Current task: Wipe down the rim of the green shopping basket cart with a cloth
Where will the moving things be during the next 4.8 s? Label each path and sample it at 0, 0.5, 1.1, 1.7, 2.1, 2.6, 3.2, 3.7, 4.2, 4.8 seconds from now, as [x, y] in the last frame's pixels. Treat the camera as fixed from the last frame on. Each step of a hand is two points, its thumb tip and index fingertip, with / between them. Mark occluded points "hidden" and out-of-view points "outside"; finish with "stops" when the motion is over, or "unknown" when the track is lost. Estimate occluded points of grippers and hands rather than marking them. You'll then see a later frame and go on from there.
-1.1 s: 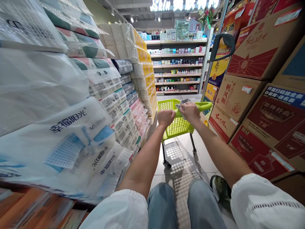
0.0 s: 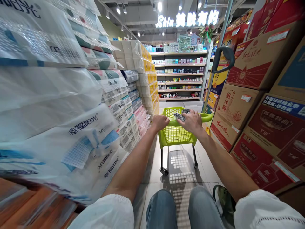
striped cloth: [181, 116] [178, 114] [176, 115] [177, 115] [190, 116] [186, 118] [185, 116] [185, 117] [192, 116] [193, 122]
left hand: [169, 118]/[166, 124] [175, 117]/[173, 121] [175, 117]/[173, 121] [175, 117]/[173, 121] [171, 116]/[169, 122] [184, 114]/[181, 119] [182, 115]/[179, 118] [181, 115]/[179, 118] [180, 115]/[178, 118] [188, 116]/[185, 121]
right hand: [179, 118]/[183, 116] [177, 115]/[178, 114] [176, 116]/[178, 114] [176, 117]/[178, 115] [190, 115]/[192, 113] [187, 117]/[187, 115] [186, 118]/[187, 115] [185, 118]/[186, 115] [192, 117]/[192, 115] [191, 119]/[189, 117]

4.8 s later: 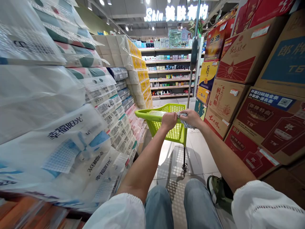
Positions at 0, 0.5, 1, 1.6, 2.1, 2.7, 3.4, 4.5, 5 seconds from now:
green shopping basket cart: [165, 124] [168, 123] [167, 124] [167, 124] [172, 122] [178, 120] [181, 120] [183, 121] [184, 123]
striped cloth: [183, 118] [183, 117] [184, 116] [185, 117] [176, 120] [174, 119] [168, 116] [167, 96] [165, 95]
left hand: [178, 113]/[177, 118] [179, 114]/[177, 120] [179, 114]/[176, 120] [175, 115]/[173, 121] [169, 115]/[168, 119] [168, 115]/[166, 121] [164, 114]/[163, 119] [163, 105]/[164, 110] [161, 104]/[164, 110]
right hand: [181, 115]/[180, 113] [183, 117]/[181, 114] [184, 116]/[182, 113] [184, 115]/[182, 112] [175, 117]/[174, 114] [173, 123]/[173, 120] [168, 123]/[167, 119] [165, 102]/[166, 98] [163, 101]/[164, 97]

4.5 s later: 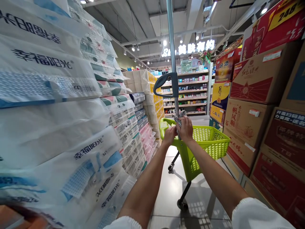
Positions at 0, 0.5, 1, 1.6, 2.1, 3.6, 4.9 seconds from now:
green shopping basket cart: [197, 145] [199, 147] [197, 150] [196, 151] [196, 151] [199, 147] [194, 148]
striped cloth: [180, 118] [178, 117] [176, 116] [176, 117] [178, 120] [190, 144] [173, 145]
left hand: [176, 126]/[177, 131] [174, 126]/[177, 131] [169, 110]/[173, 117] [170, 116]/[172, 123] [173, 123]/[176, 129] [179, 141]/[177, 145] [169, 140]/[168, 145]
right hand: [178, 123]/[179, 120] [176, 123]/[177, 119] [175, 119]/[178, 115] [174, 114]/[177, 110] [174, 116]/[173, 114] [188, 146]/[187, 141] [173, 147]/[173, 141]

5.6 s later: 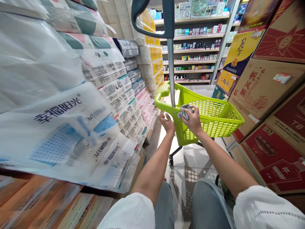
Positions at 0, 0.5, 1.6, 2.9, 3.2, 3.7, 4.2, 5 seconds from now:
green shopping basket cart: [199, 114] [198, 113] [194, 112] [195, 111] [195, 110] [195, 110] [195, 109] [201, 109]
striped cloth: [185, 112] [178, 117] [178, 114] [178, 112] [179, 119] [178, 113] [180, 118] [192, 106]
left hand: [167, 114]/[164, 112] [174, 116]/[176, 116] [173, 115]/[175, 114] [172, 116]/[175, 118] [173, 117]/[175, 117] [172, 117]/[174, 117] [171, 115]/[173, 118] [189, 104]/[187, 106]
right hand: [182, 116]/[183, 109] [178, 122]/[175, 118] [177, 120]/[174, 116] [177, 118]/[174, 115] [178, 123]/[175, 121] [177, 119]/[174, 116] [178, 122]/[175, 120] [194, 104]/[193, 105]

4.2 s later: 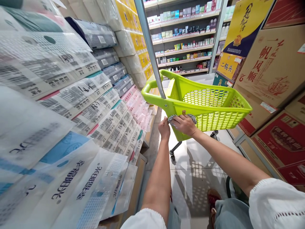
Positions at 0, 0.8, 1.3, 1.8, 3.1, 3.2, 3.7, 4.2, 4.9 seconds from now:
green shopping basket cart: [196, 106] [204, 105] [204, 107] [202, 107] [202, 107] [202, 106] [202, 106] [202, 106] [201, 108]
striped cloth: [177, 119] [192, 103] [190, 104] [187, 111] [195, 115] [197, 113] [199, 113] [195, 115] [193, 109]
left hand: [165, 117]/[169, 120] [187, 100]/[185, 103] [187, 102]/[184, 105] [185, 102]/[182, 105] [183, 101]/[179, 104] [183, 101]/[179, 104] [190, 100]/[186, 105] [188, 101]/[184, 106] [185, 104]/[182, 109]
right hand: [175, 125]/[172, 122] [194, 100]/[193, 100] [191, 104]/[190, 100] [184, 115]/[181, 113] [186, 120]/[184, 119] [189, 118]/[187, 117] [193, 118]/[192, 116] [193, 115]/[192, 112] [194, 108]/[194, 107]

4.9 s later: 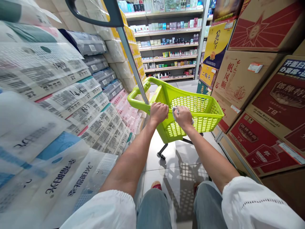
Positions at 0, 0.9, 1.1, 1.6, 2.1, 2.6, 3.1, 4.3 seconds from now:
green shopping basket cart: [181, 111] [177, 116] [176, 117] [175, 116] [172, 115] stops
striped cloth: [176, 111] [174, 119] [176, 120] [175, 119] [170, 128] [180, 138] [172, 126] [173, 130]
left hand: [169, 107]/[167, 111] [164, 114]/[163, 117] [165, 113]/[164, 114] [168, 134]/[169, 131] [167, 132]/[168, 132] stops
right hand: [176, 110]/[176, 109] [173, 118]/[173, 115] [177, 117]/[177, 116] [175, 119]/[175, 116] [169, 131]/[167, 127] [173, 140]/[171, 138] [169, 129]/[168, 125] [171, 135]/[168, 131]

